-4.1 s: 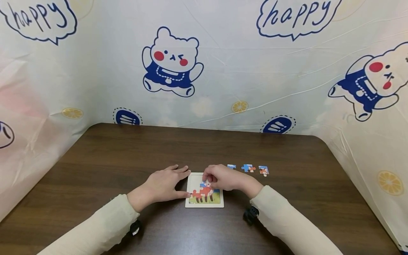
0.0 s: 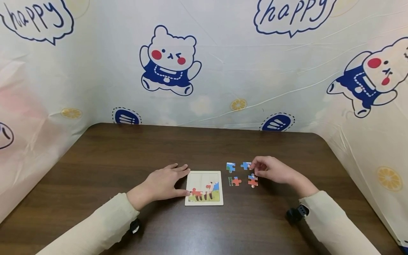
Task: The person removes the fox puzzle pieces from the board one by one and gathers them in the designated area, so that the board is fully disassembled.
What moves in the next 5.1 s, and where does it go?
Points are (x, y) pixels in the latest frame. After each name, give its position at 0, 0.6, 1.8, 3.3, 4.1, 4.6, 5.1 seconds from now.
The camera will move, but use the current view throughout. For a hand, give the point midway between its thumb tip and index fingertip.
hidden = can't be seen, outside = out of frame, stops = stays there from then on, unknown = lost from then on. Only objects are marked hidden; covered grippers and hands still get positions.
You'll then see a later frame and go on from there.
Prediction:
white and blue fox face puzzle piece: (213, 186) (213, 186) (212, 186) (213, 185) (224, 183) (240, 181) (258, 179)
right hand: (247, 172) (221, 175) (207, 187) (206, 185) (217, 182) (235, 179) (253, 178)

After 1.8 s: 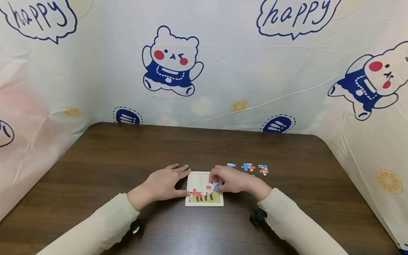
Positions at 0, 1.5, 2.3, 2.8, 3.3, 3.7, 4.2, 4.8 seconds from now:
white and blue fox face puzzle piece: (214, 187) (215, 186) (225, 183) (241, 181) (259, 180) (268, 181) stops
right hand: (208, 188) (207, 186) (218, 182) (236, 180) (254, 179) (262, 180) (262, 179) (254, 176)

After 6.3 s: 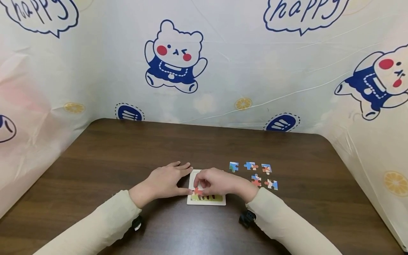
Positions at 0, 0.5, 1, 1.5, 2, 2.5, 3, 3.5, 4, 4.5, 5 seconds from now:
red and green corner puzzle piece: (196, 195) (197, 194) (196, 194) (196, 194) (203, 191) (218, 190) (231, 189) (240, 194) (241, 196) (240, 201) (240, 201)
right hand: (192, 192) (193, 192) (192, 191) (192, 189) (198, 186) (212, 186) (226, 184) (235, 189) (236, 191) (231, 188) (214, 189)

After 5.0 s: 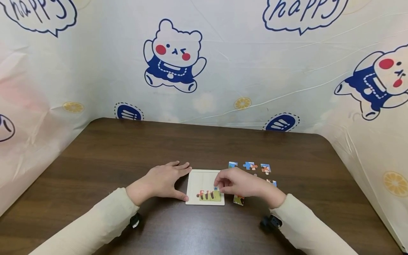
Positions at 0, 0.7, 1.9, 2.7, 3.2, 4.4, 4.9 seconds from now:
fox legs puzzle piece: (205, 196) (204, 196) (205, 196) (210, 197) (220, 196) (255, 196) (257, 197)
right hand: (212, 189) (203, 194) (203, 194) (206, 193) (219, 192) (251, 192) (254, 193)

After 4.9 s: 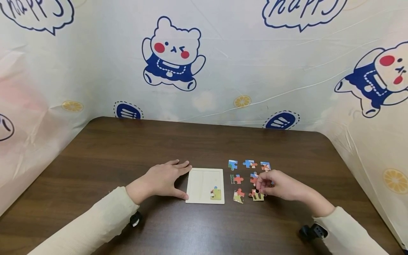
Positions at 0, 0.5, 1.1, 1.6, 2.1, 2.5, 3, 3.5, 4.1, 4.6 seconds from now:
green corner puzzle piece with blue tab: (216, 194) (216, 194) (216, 194) (216, 194) (216, 194) (216, 195) (217, 195) (222, 194) (241, 193) (260, 192)
right hand: (253, 191) (249, 186) (224, 186) (210, 191) (209, 195) (209, 195) (209, 193) (215, 190) (234, 189) (252, 188)

